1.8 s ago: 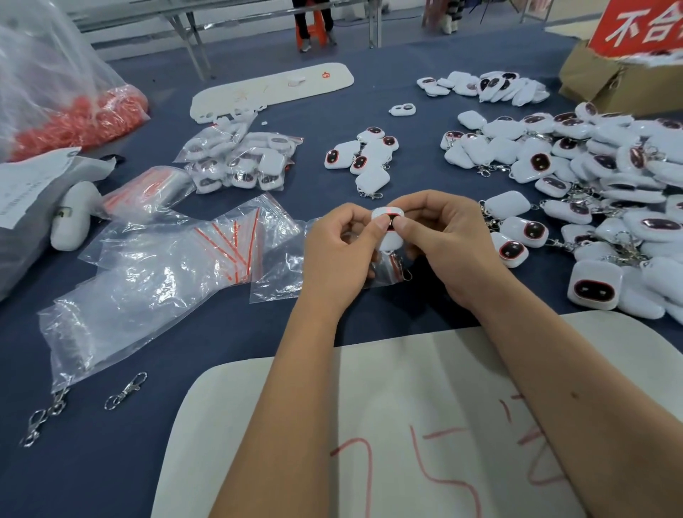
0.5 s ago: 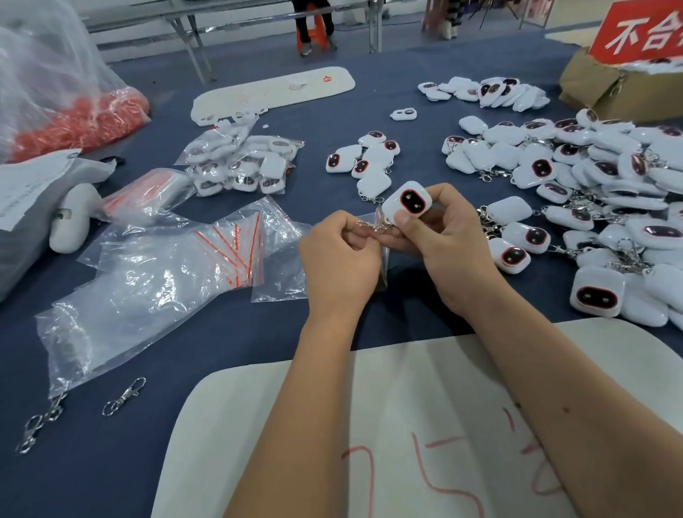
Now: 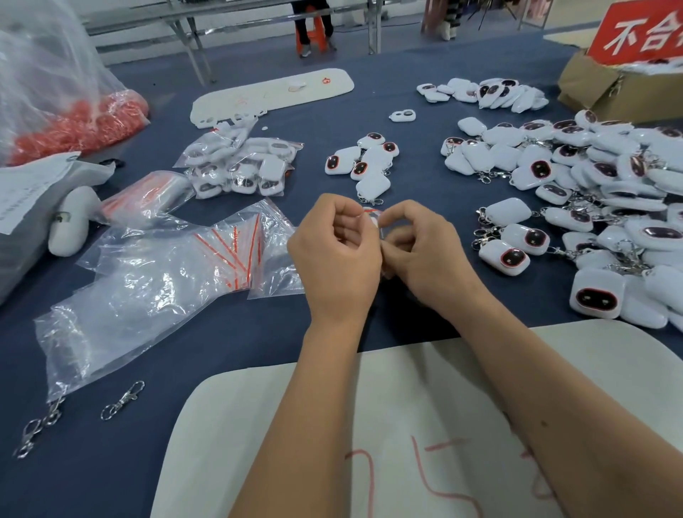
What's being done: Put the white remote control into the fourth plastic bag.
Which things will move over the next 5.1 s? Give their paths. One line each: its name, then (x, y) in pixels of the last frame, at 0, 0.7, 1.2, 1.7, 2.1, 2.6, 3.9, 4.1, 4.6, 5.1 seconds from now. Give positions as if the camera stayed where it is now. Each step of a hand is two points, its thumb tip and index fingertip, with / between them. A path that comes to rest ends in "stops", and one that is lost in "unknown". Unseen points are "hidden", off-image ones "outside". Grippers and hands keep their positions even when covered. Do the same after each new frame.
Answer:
clear zip bag with red seal: (283, 265) (302, 268) (292, 273) (293, 273) (292, 272) (291, 273) stops
white keychain remote: (368, 227) (318, 257) (302, 257) (300, 258) (300, 257) (292, 259) stops
white keychain remote: (505, 256) (446, 249) (406, 244) (393, 227) (390, 228) (380, 188) (382, 198) stops
white keychain remote: (525, 238) (525, 238) (525, 238) (525, 238) (525, 238) (525, 238) (384, 226) (384, 218) (386, 230) (391, 230)
left hand: (360, 219)/(362, 216) (400, 242)/(402, 248) (371, 225)/(380, 211) (373, 220)/(380, 227) (375, 219)/(377, 227) (345, 207)/(345, 216) (374, 220)/(375, 216) (374, 221)/(372, 217) (374, 222)/(376, 229) (381, 224)/(382, 231)
right hand: (375, 239)/(377, 232) (437, 247)/(417, 222) (386, 235)/(401, 221) (403, 218)/(403, 208) (402, 219)/(400, 210) (385, 208)/(390, 196) (375, 251)/(384, 210) (387, 239)/(393, 204) (394, 223)/(391, 218) (396, 226)/(395, 223)

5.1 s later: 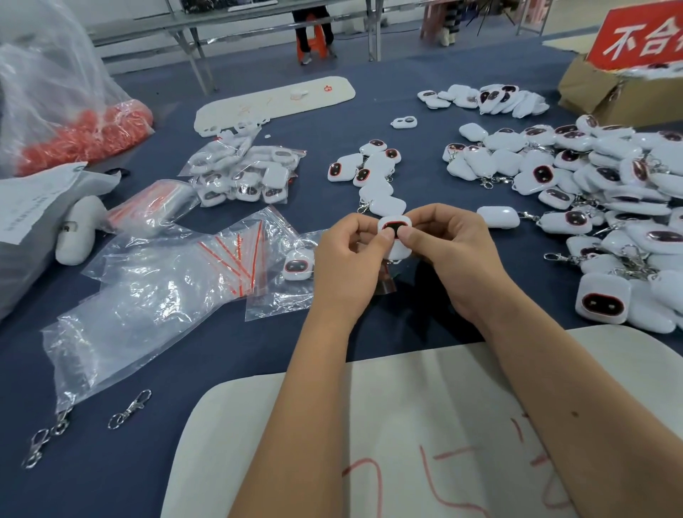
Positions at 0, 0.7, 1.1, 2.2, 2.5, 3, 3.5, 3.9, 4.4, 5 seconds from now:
white keychain remote: (395, 237) (394, 231) (408, 218) (337, 262) (317, 275) (315, 277) (304, 273) stops
white keychain remote: (498, 217) (498, 217) (498, 217) (498, 217) (463, 218) (425, 219) (402, 223) (395, 232) stops
left hand: (385, 231)/(386, 237) (380, 222)/(385, 229) (368, 242)/(361, 239) (366, 223)/(369, 223) (390, 242)/(395, 241) (389, 237)/(395, 238) (395, 230)/(393, 248) (382, 227)/(387, 239) (380, 225)/(387, 237) (386, 227)/(393, 238)
right hand: (400, 233)/(399, 230) (388, 242)/(396, 230) (406, 227)/(411, 212) (375, 252)/(368, 253) (454, 226)/(444, 206) (440, 221)/(427, 210) (412, 217)/(402, 213) (404, 226)/(396, 221) (409, 219)/(393, 219) (404, 224)/(396, 223)

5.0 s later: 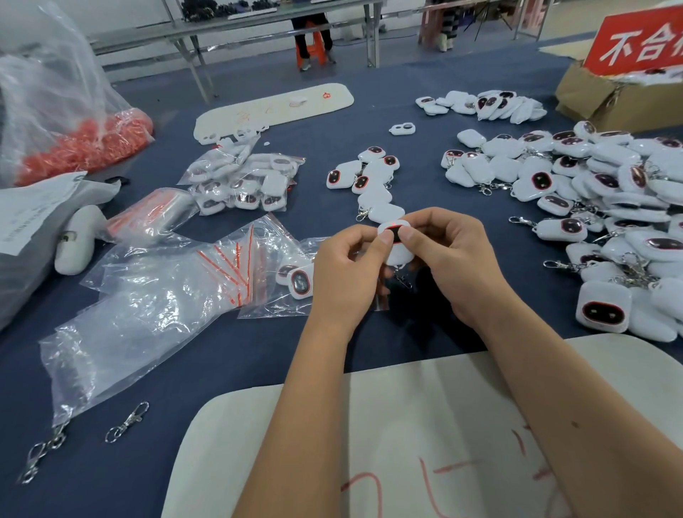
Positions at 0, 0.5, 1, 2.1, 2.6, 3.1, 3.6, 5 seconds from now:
clear zip bag with red seal: (292, 282) (292, 282) (282, 284) (277, 278) (304, 280) (297, 283) (286, 284) (283, 285)
white keychain remote: (301, 282) (301, 282) (294, 286) hidden (310, 287) (303, 292) (290, 294) (289, 293)
white keychain remote: (396, 242) (390, 237) (410, 212) hidden (326, 260) (315, 266) hidden hidden
white keychain remote: (561, 230) (561, 230) (561, 230) (561, 230) (490, 238) (428, 244) (390, 248) (392, 249)
left hand: (385, 235)/(392, 246) (375, 230)/(385, 238) (373, 233)/(364, 234) (360, 226)/(364, 227) (406, 253)/(409, 255) (391, 247)/(392, 243) (380, 238)/(368, 230) (388, 243)/(382, 238)
right hand: (402, 232)/(394, 232) (392, 247)/(388, 233) (410, 222)/(407, 209) (368, 256)/(362, 250) (496, 223)/(508, 199) (416, 255)/(416, 219) (401, 271)/(387, 203) (397, 239)/(385, 238)

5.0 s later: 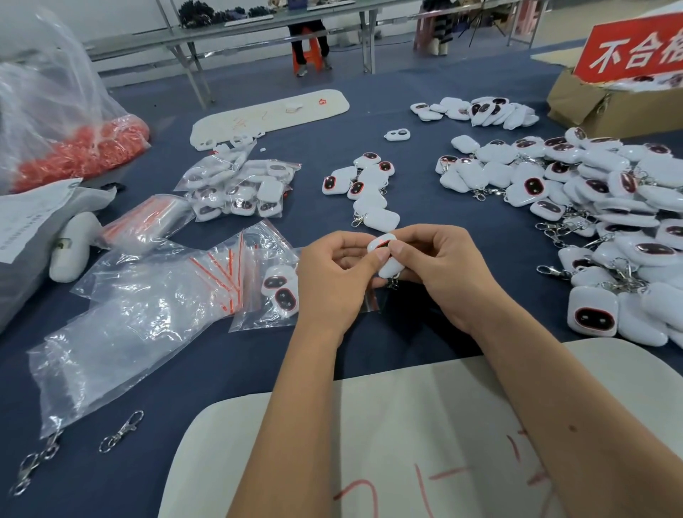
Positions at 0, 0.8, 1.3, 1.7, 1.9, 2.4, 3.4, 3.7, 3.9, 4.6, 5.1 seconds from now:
clear zip bag with red seal: (280, 292) (280, 292) (276, 293) (267, 292) (265, 291) (267, 290) (298, 285) (294, 284) (293, 287) (286, 285) (283, 286)
white keychain remote: (285, 299) (285, 299) (285, 301) (281, 304) (281, 304) (287, 302) (302, 302) (301, 302) (300, 302) (294, 302) (292, 301)
white keychain remote: (386, 255) (380, 245) (392, 235) (376, 244) (368, 266) hidden hidden hidden hidden hidden hidden
white keychain remote: hidden hidden hidden hidden hidden hidden hidden (452, 223) (425, 218) (410, 233) (386, 252)
left hand: (383, 249)/(377, 243) (372, 240)/(368, 235) (375, 252)/(348, 249) (340, 253)/(342, 254) (343, 241)/(348, 244) (348, 230)/(350, 230) (386, 259)/(394, 261) (385, 255)/(390, 257) (379, 244)/(384, 249) (369, 249)/(380, 241) (376, 243)/(380, 248)
right hand: (392, 245)/(380, 244) (383, 254)/(378, 245) (399, 243)/(395, 237) (387, 246)/(391, 239) (372, 254)/(371, 256) (386, 272)/(353, 270) (500, 247)/(512, 222) (459, 229)/(446, 200) (426, 217)/(428, 189) (417, 230)/(406, 226) (396, 244)/(382, 239)

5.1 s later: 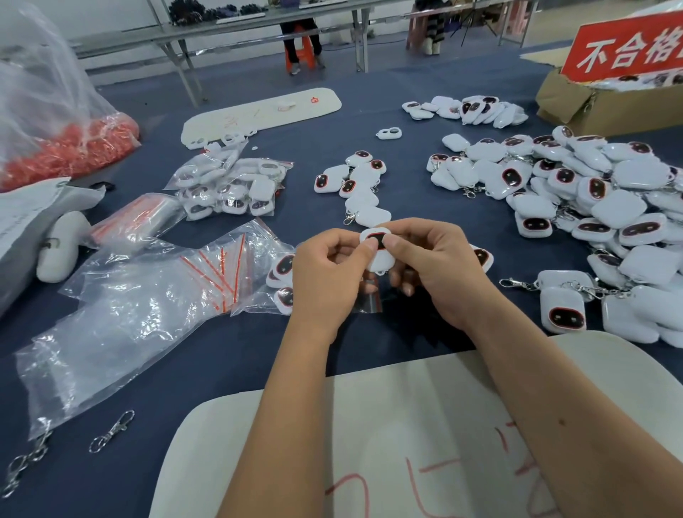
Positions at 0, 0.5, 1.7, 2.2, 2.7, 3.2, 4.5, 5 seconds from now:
clear zip bag with red seal: (275, 284) (275, 284) (275, 284) (276, 286) (271, 285) (266, 287) (272, 281) (291, 278)
white keychain remote: (377, 250) (374, 250) (381, 237) (385, 236) (395, 221) (366, 240) hidden hidden
white keychain remote: hidden hidden hidden hidden hidden (435, 243) (435, 243) (411, 247)
left hand: (367, 241)/(371, 245) (365, 241)/(369, 248) (346, 230)/(358, 246) (370, 249)/(359, 241) (354, 253)/(350, 249) (337, 227)/(340, 222) (343, 227)/(348, 227) (376, 262)/(386, 263)
right hand: (387, 242)/(373, 237) (384, 242)/(371, 242) (383, 246)/(377, 248) (386, 245)/(379, 245) (388, 233)/(392, 231) (360, 248)/(352, 258) (378, 259)/(355, 257) (424, 258)/(406, 231)

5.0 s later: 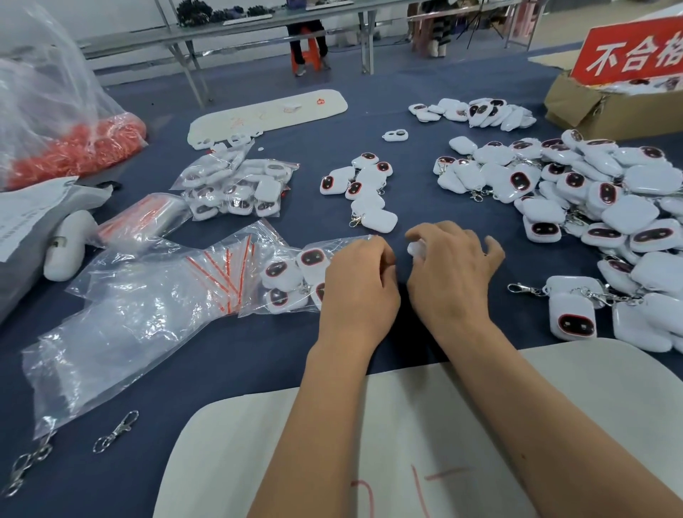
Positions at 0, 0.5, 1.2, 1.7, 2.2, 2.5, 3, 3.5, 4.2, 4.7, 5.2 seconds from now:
clear zip bag with red seal: (297, 280) (285, 281) (279, 283) (279, 283) (279, 283) (279, 283) (279, 283) (279, 283) (271, 282) stops
white keychain remote: (284, 299) (277, 298) (274, 298) stops
white keychain remote: (417, 250) (387, 252) (388, 245) (376, 248) (377, 245) (383, 249) (383, 248) (380, 245) (393, 229) hidden hidden
left hand: (382, 265)/(392, 266) (358, 257)/(370, 229) (384, 239)/(373, 239) (365, 241)/(367, 237) (364, 238)/(366, 235) (359, 236)/(369, 236) (361, 236)/(372, 236) (349, 232)/(360, 238) (376, 259)/(352, 265) (347, 242)/(350, 253) (342, 234)/(342, 250)
right hand: (430, 262)/(412, 234) (405, 237)/(394, 224) (395, 232)/(379, 242) (385, 232)/(367, 243) (387, 232)/(368, 240) (387, 233)/(381, 252) (384, 235)/(383, 255) (377, 254)/(371, 245) (393, 232)/(401, 221) (371, 248)/(363, 242) (374, 275)/(330, 275)

